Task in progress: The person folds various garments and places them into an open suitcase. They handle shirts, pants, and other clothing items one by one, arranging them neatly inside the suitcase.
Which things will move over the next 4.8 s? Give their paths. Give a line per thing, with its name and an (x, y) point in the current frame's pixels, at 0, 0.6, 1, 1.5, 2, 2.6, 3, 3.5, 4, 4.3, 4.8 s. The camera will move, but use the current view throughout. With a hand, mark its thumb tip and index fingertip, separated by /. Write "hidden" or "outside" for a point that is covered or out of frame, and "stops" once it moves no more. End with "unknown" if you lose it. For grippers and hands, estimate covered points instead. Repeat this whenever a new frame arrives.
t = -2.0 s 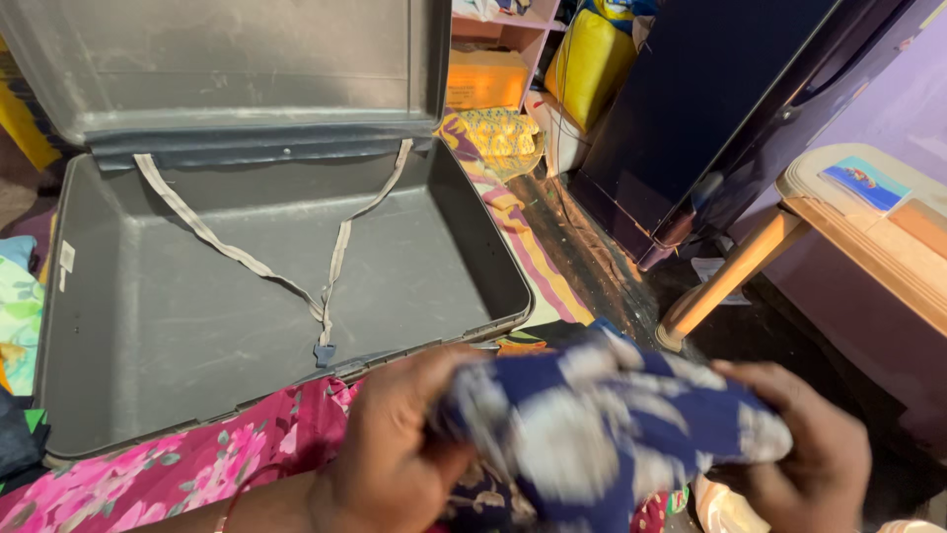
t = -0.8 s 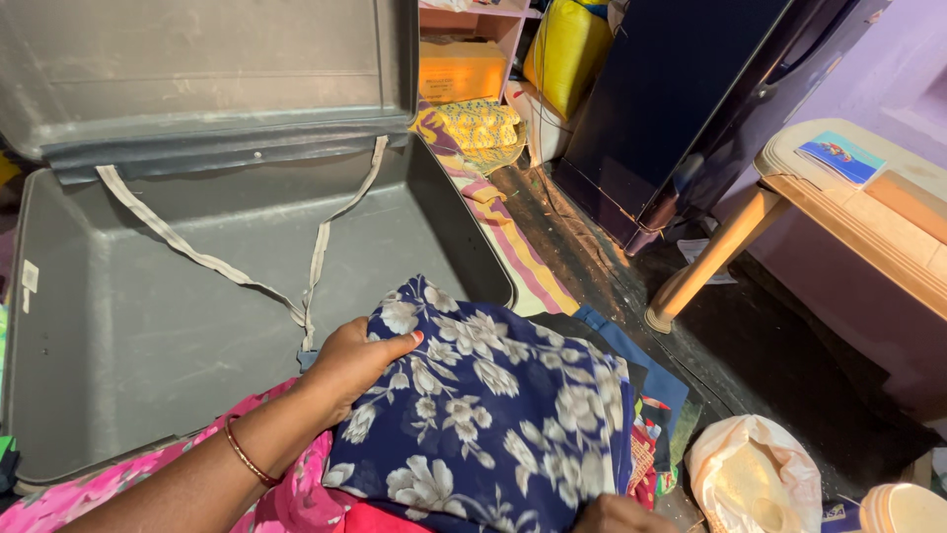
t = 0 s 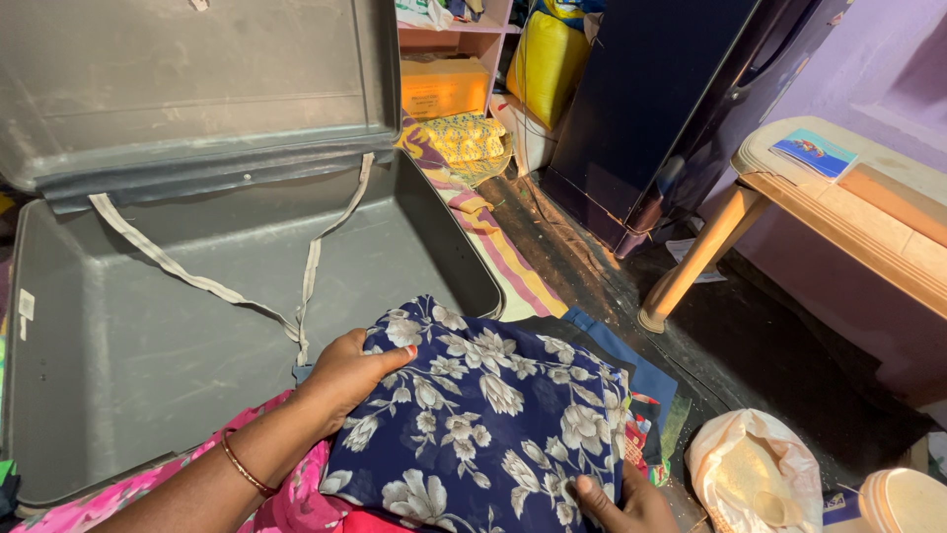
navy cloth with white flowers: (478, 422) (461, 427) (484, 423) (497, 419) (274, 292) (113, 323) (138, 374) (167, 366) (157, 380) (138, 391) (138, 391)
black cloth with orange flowers: (570, 335) (570, 335) (570, 335) (570, 335) (570, 335) (570, 335) (570, 335) (570, 335) (570, 335) (570, 335) (506, 436)
left hand: (413, 349)/(394, 350) (416, 351)/(394, 349) (417, 352)/(396, 347) (402, 386)/(397, 306) (189, 244)/(210, 214) (14, 310)/(17, 291) (87, 338)/(96, 330) (131, 443)/(130, 416) (182, 363)/(171, 312) (300, 399)/(295, 324) (395, 443)/(402, 412)
right hand: (582, 473)/(594, 458) (570, 476)/(599, 442) (594, 462)/(587, 461) (617, 453)/(623, 444) (471, 228)/(463, 233) (276, 276)/(284, 283) (287, 336)/(305, 310) (300, 386)/(327, 381) (286, 279)/(293, 268) (405, 297)/(395, 245) outside/(516, 460)

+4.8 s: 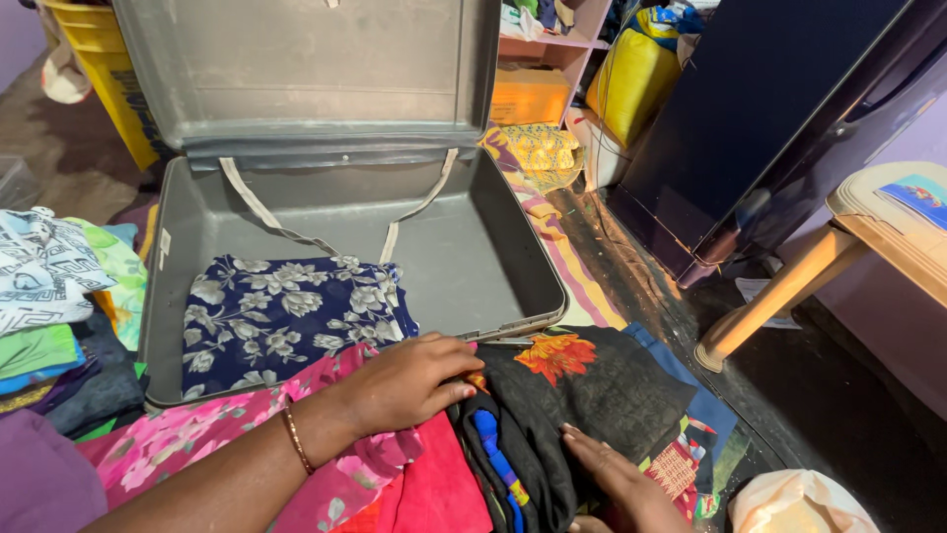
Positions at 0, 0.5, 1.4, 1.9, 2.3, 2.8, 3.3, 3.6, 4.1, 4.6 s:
black cloth with orange flowers: (570, 415) (581, 411) (576, 412) (585, 391) (580, 401) (569, 416) (498, 297) (368, 219) (296, 301) (331, 306)
left hand: (472, 400)/(479, 375) (470, 429)/(509, 395) (458, 389)/(439, 386) (498, 494)/(529, 339) (480, 458)/(528, 434) (504, 509)/(543, 487) (326, 233)/(341, 201) (235, 164)/(238, 139) (126, 304)/(163, 288) (237, 290)/(237, 292)
right hand: (573, 522)/(573, 442) (563, 510)/(547, 495) (576, 500)/(570, 455) (585, 452)/(596, 415) (546, 471)/(553, 441) (604, 482)/(606, 418) (674, 291)/(664, 253) (504, 205)/(499, 162) (432, 303)/(418, 285) (419, 343)/(399, 310)

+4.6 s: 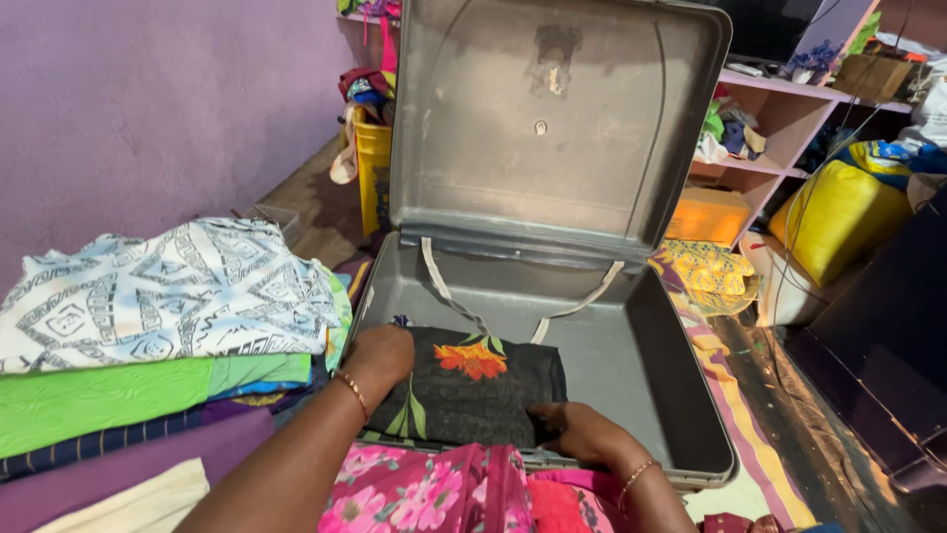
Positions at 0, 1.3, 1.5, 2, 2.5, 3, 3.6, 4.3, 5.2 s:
left hand: (401, 350)/(399, 351) (395, 337)/(391, 336) (437, 389)/(435, 332) (476, 362)/(486, 332) (494, 383)/(505, 344) (495, 382)/(506, 342) (496, 378)/(506, 336) (479, 439)/(475, 375) (479, 441)/(478, 384)
right hand: (545, 449)/(530, 407) (538, 435)/(539, 435) (535, 417)/(543, 393) (524, 389)/(523, 383) (509, 393)/(504, 395) (509, 390)/(500, 388) (513, 389)/(506, 389) outside/(941, 372) outside

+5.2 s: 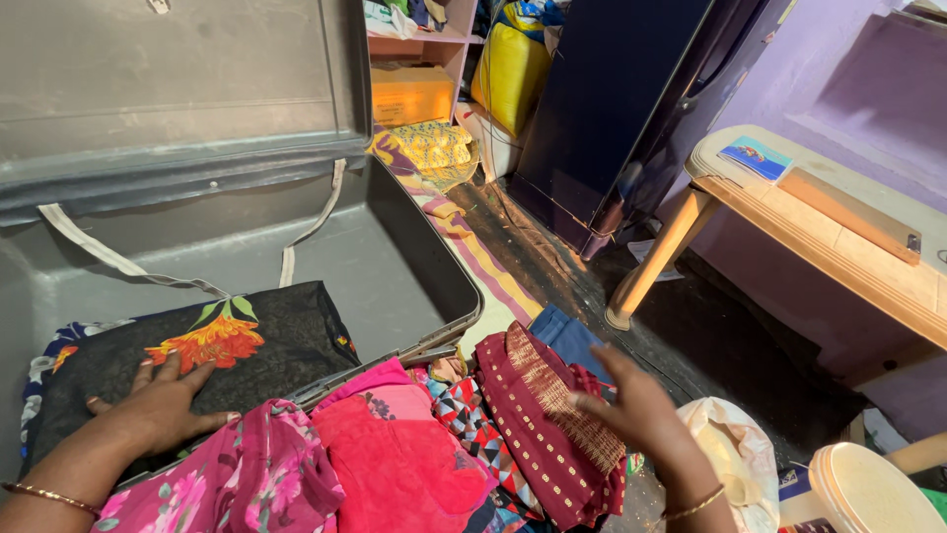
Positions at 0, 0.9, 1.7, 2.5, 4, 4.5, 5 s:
magenta cloth with pink flowers: (229, 481) (229, 481) (242, 477) (351, 421) (352, 392) (408, 335) (463, 292)
left hand: (238, 421)/(212, 363) outside/(74, 422) outside outside outside/(205, 476) outside/(223, 447) (354, 434)/(276, 312)
right hand: (565, 401)/(595, 341) (511, 422)/(529, 364) (305, 506)/(217, 492) (492, 412)/(462, 382) (423, 352)/(406, 331) (439, 270)/(410, 247) (462, 197)/(433, 178)

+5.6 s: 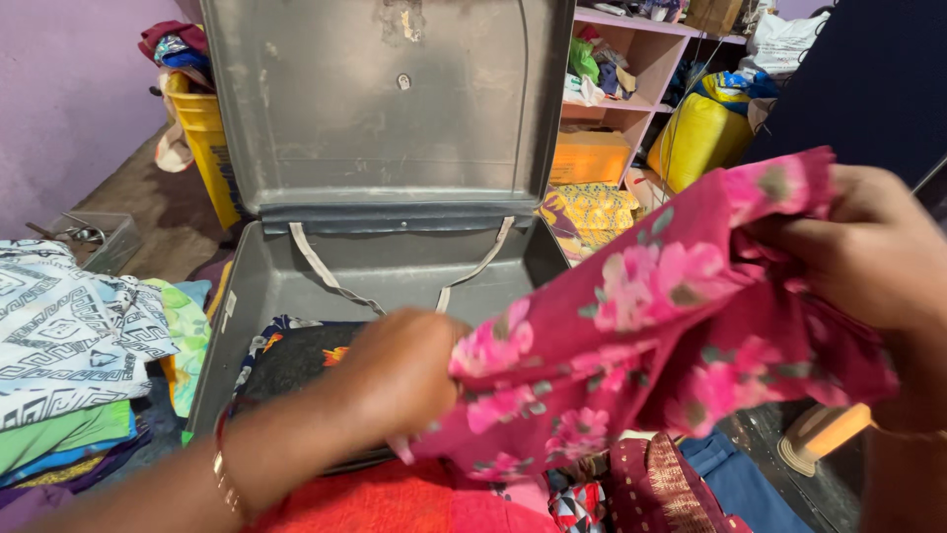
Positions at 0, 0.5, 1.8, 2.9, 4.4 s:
magenta cloth with pink flowers: (644, 333) (518, 290) (494, 351) stops
grey suitcase strap: (441, 305) (441, 305) (441, 305) (362, 313) (412, 327)
left hand: (445, 381)/(463, 373) (454, 270)/(470, 241) (458, 386)/(461, 339) (423, 322)/(393, 329) (330, 258)/(294, 245)
right hand: (760, 226)/(738, 216) (588, 353)/(567, 325) (544, 416)/(558, 409) (520, 433)/(516, 414) (523, 433)/(517, 416)

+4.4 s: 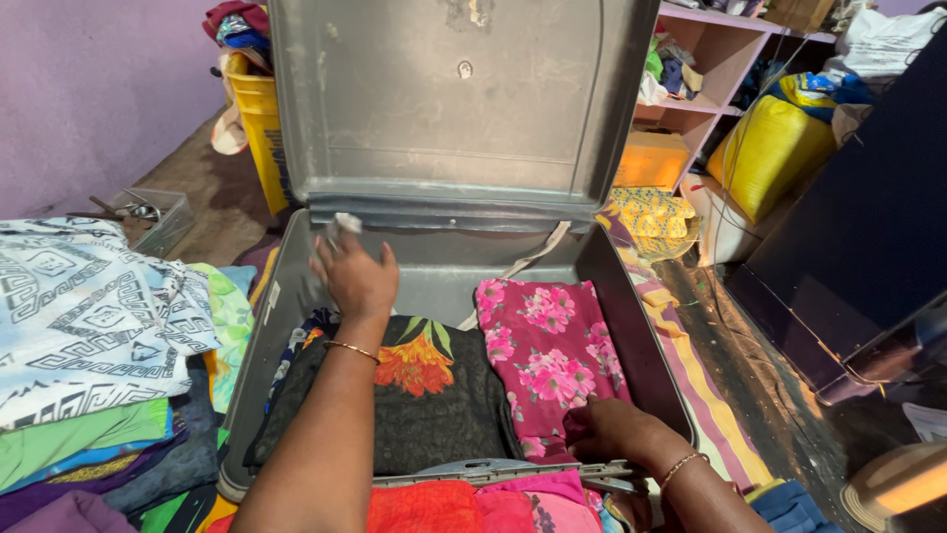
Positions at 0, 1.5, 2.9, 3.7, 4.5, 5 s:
white garment with geometric print: (89, 318) (89, 318) (89, 318) (89, 318) (89, 318) outside
grey suitcase strap: (462, 324) (465, 318) (466, 315) (442, 287) (401, 309) (401, 309)
left hand: (387, 248)/(351, 231) (471, 333)/(462, 331) (492, 346)/(490, 324) (486, 299)/(470, 266) (153, 349)/(152, 321) outside/(43, 323)
right hand: (578, 452)/(571, 433) (573, 452)/(575, 434) (574, 450)/(573, 431) (576, 448)/(568, 420) stops

